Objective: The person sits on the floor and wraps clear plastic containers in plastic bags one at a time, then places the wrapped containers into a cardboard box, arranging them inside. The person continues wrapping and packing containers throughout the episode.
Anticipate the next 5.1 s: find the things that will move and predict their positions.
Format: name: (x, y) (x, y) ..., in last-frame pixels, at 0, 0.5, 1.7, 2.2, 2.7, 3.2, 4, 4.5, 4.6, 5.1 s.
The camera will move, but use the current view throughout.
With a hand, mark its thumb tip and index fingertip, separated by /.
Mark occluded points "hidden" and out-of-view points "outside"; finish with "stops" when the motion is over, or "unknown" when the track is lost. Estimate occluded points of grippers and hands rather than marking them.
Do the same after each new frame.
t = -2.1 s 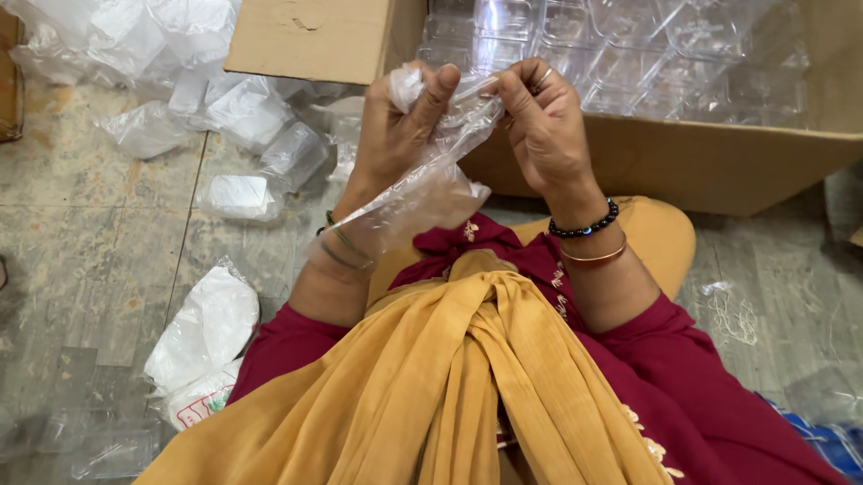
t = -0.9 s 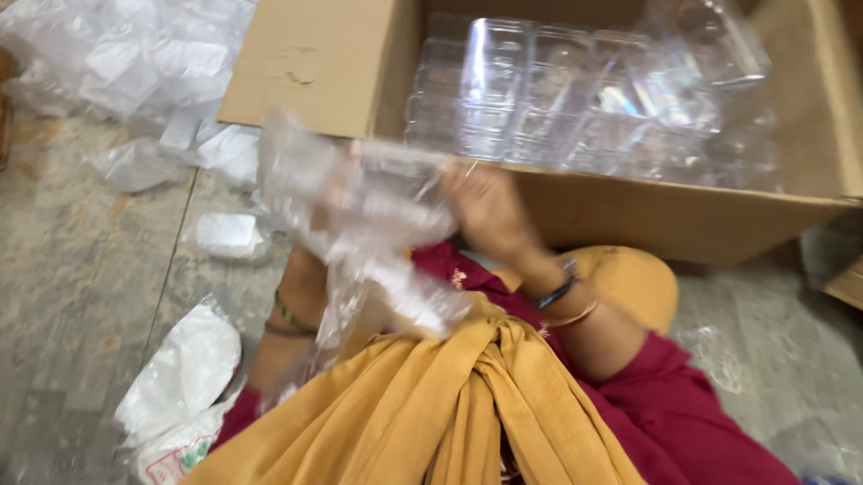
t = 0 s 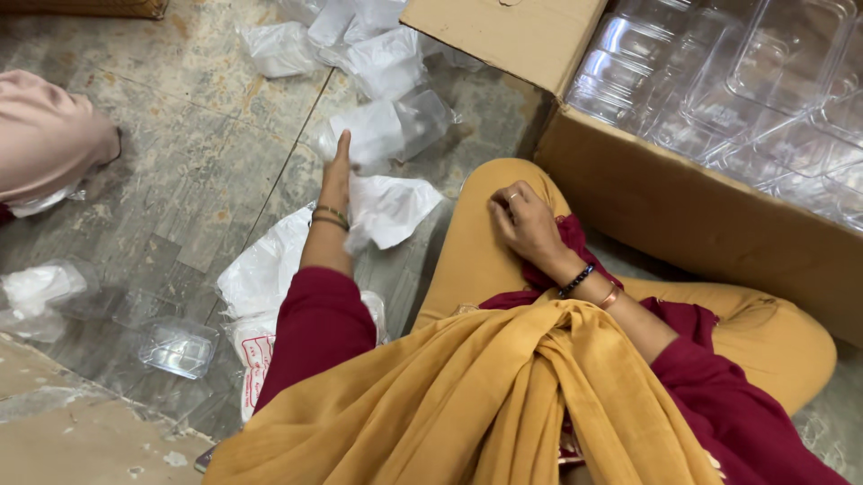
bunch of thin plastic bags: (391, 209) (453, 173) (568, 283) (576, 299) (606, 317) outside (457, 291) (403, 212) (395, 197) (478, 197)
clear plastic container: (371, 132) (371, 150) stops
clear plastic bag: hidden hidden (641, 293) (652, 316) (697, 347) outside (497, 252) (384, 121) (389, 110) (378, 106)
clear plastic container: hidden hidden hidden hidden hidden hidden (499, 248) (384, 116) (389, 105) (376, 103)
left hand: (355, 123)/(347, 138) (406, 122)/(413, 85) (635, 205)/(611, 214) (642, 232)/(618, 252) (659, 250)/(649, 270) outside (469, 218)/(468, 240) (351, 102)/(364, 120) (355, 85)/(363, 119) (457, 113)/(474, 84)
right hand: (494, 205)/(498, 198) (476, 183)/(481, 163) (684, 218)/(667, 219) (704, 235)/(671, 248) (765, 261)/(736, 262) outside (517, 216)/(509, 218) (491, 198)/(496, 192) (497, 201)/(501, 196) (490, 204)/(494, 164)

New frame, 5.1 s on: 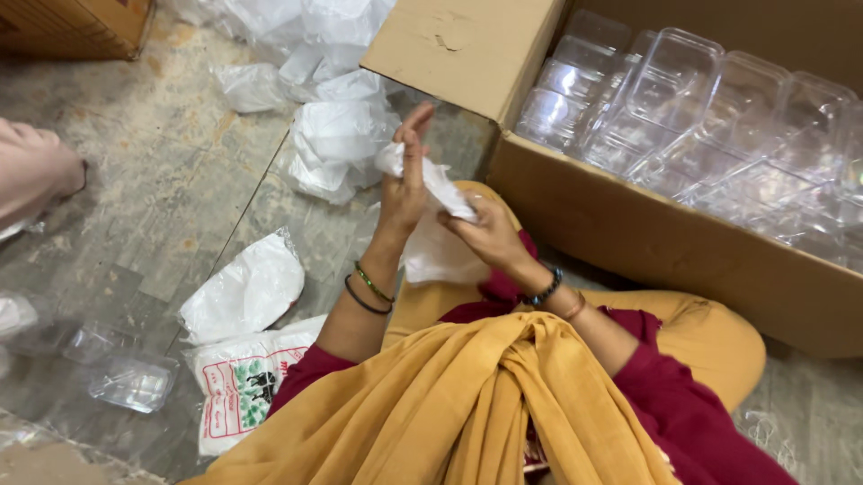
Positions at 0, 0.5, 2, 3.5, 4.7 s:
bunch of thin plastic bags: (434, 216) (502, 243) (453, 204) (519, 292) (531, 309)
clear plastic bag: hidden hidden (621, 247) (583, 235) (605, 263)
left hand: (409, 139)/(426, 115) (522, 178)/(517, 166) (449, 141)/(450, 130) (580, 228)/(567, 213) (603, 248)/(577, 243)
right hand: (446, 223)/(450, 187) (555, 187)/(551, 186) (652, 224)/(607, 218) (627, 231)/(622, 222) (648, 239)/(646, 235)

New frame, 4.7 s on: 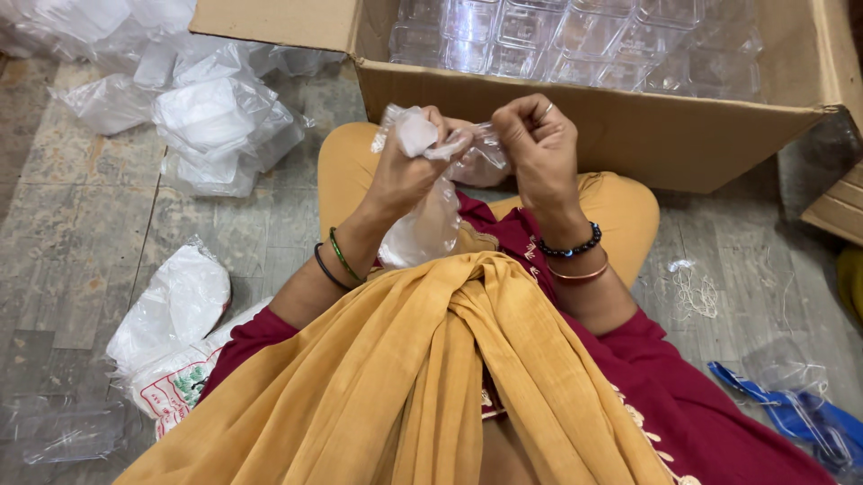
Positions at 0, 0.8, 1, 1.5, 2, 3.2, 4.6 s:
bunch of thin plastic bags: (423, 216) (427, 213) (416, 209) (414, 215) (410, 221) (436, 80) (302, 278)
clear plastic bag: (475, 151) (477, 123) (457, 130) (455, 161) (461, 160) outside (276, 201)
clear plastic container: hidden hidden hidden hidden hidden (488, 10) (270, 200)
left hand: (464, 134)/(444, 140) (457, 126)/(437, 126) (436, 107)/(432, 88) (450, 132)/(445, 109) (445, 136)/(445, 142) outside (234, 197)/(258, 206)
right hand: (502, 114)/(502, 113) (472, 153)/(474, 127) (454, 160)/(454, 165) (482, 126)/(478, 109) (488, 130)/(479, 141) outside (363, 191)/(365, 186)

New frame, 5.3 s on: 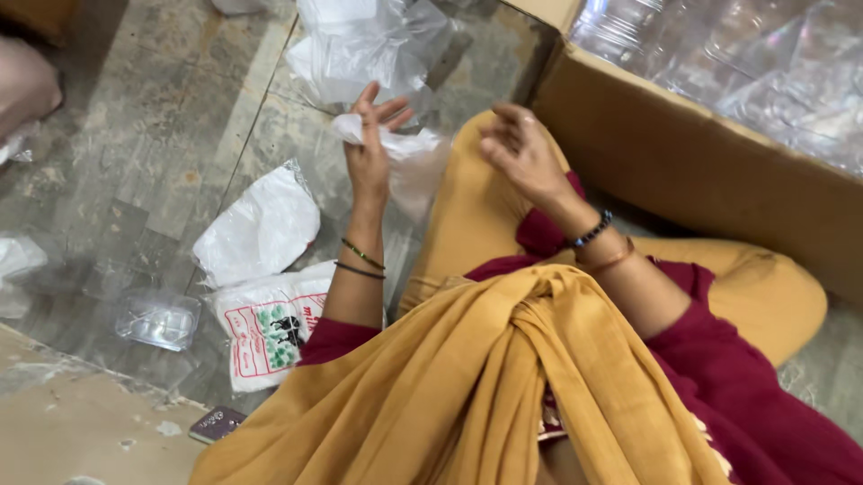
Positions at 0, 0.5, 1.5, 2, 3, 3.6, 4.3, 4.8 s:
bunch of thin plastic bags: (407, 159) (511, 191) (538, 239) (674, 124) (389, 274) (381, 93) (506, 222) (545, 222)
clear plastic bag: hidden hidden (624, 205) (824, 15) (443, 219) outside outside outside
clear plastic container: hidden hidden hidden (802, 26) (443, 215) outside outside outside
clear plastic bag: hidden hidden hidden hidden hidden hidden (580, 201) (701, 213)
left hand: (362, 105)/(374, 83) (506, 85)/(525, 72) (614, 149)/(591, 165) outside (403, 162)/(421, 164) (347, 17)/(360, 27) (568, 126)/(536, 153) (623, 136)/(631, 144)
right hand: (482, 150)/(492, 112) (556, 178)/(581, 139) (682, 157)/(668, 163) unknown

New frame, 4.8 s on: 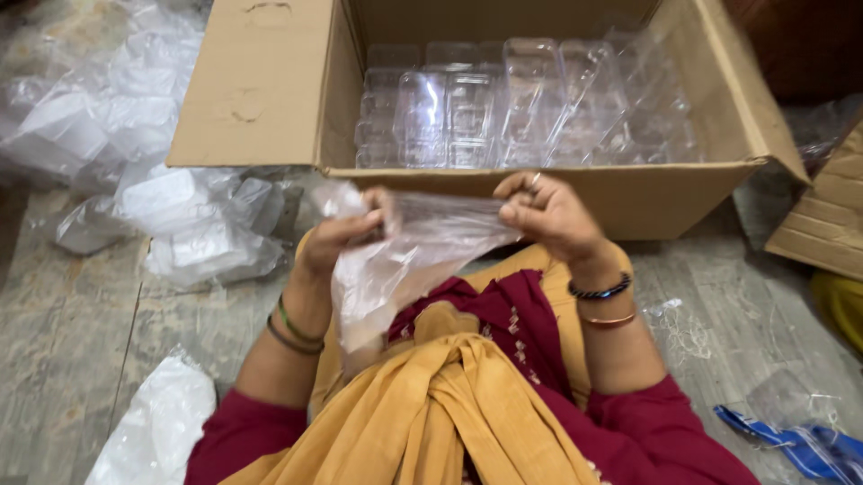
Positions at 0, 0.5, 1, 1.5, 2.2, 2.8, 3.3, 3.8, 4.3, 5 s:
bunch of thin plastic bags: (367, 290) (477, 173) (321, 355) (291, 402) (279, 270) (367, 252) (410, 288) (512, 163) (332, 372) (286, 407)
clear plastic bag: (438, 232) (486, 56) (319, 255) (303, 292) (181, 216) stops
clear plastic container: hidden (515, 106) (333, 258) (303, 292) (178, 212) stops
clear plastic bag: hidden hidden hidden hidden hidden (401, 249) (468, 244) (577, 94) (346, 300) (304, 308)
clear plastic container: hidden hidden hidden hidden hidden hidden hidden (578, 116) (352, 301) (304, 308)
left hand: (382, 207)/(395, 210) (505, 68)/(508, 72) (308, 247)/(327, 238) (269, 284)/(292, 286) (230, 237)/(246, 224) (381, 231)/(380, 237) (418, 216)/(431, 232) (548, 68)/(551, 67) (317, 273)/(339, 275) (252, 298)/(272, 286)
right hand: (505, 197)/(502, 188) (539, 34)/(550, 44) (373, 241)/(361, 241) (334, 265)/(338, 262) (329, 251)/(331, 235) (418, 223)/(417, 229) (514, 212)/(514, 211) (620, 40)/(617, 63) (371, 265)/(377, 278) (299, 282)/(305, 260)

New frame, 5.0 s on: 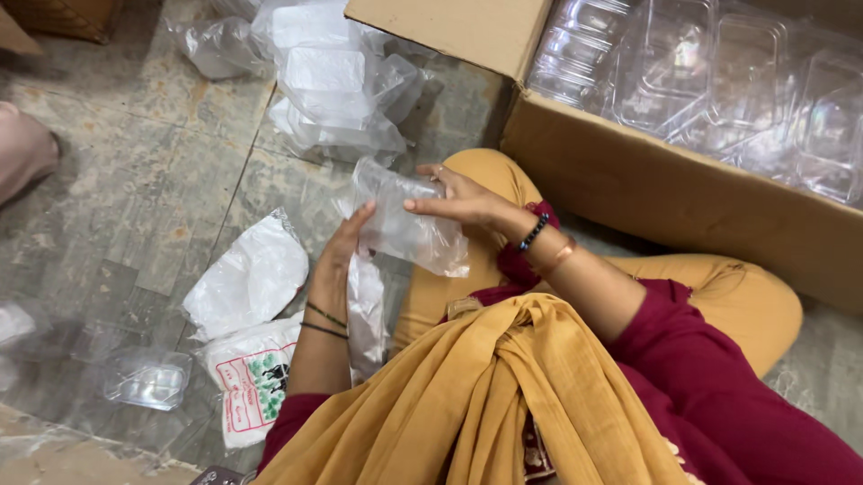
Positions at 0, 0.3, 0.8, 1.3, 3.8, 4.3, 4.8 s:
bunch of thin plastic bags: (365, 307) (385, 240) (372, 202) (354, 145) (420, 127) (433, 134) (453, 116)
clear plastic bag: (337, 135) (337, 135) (329, 115) (316, 61) hidden hidden hidden
clear plastic container: (337, 135) (337, 135) (329, 115) (316, 61) hidden hidden hidden
clear plastic bag: (313, 27) (313, 27) (294, 6) outside hidden hidden hidden
clear plastic container: (313, 27) (313, 27) (296, 8) outside hidden hidden hidden
clear plastic bag: (328, 77) (328, 77) (306, 61) (310, 7) hidden hidden hidden
clear plastic container: (326, 73) (326, 73) (305, 58) (309, 6) hidden hidden hidden
clear plastic bag: (409, 218) (417, 125) (393, 105) (378, 71) hidden hidden hidden
clear plastic container: (409, 218) (417, 125) (393, 105) (378, 71) hidden hidden hidden
left hand: (363, 191)/(381, 182) (348, 136)/(363, 157) (311, 103)/(346, 109) (297, 38)/(317, 56) (466, 75)/(456, 90) (488, 75)/(472, 93) (548, 50)/(540, 34)
right hand: (417, 192)/(424, 167) (429, 97)/(462, 109) (385, 63)/(388, 91) (394, 38)/(380, 51) unknown

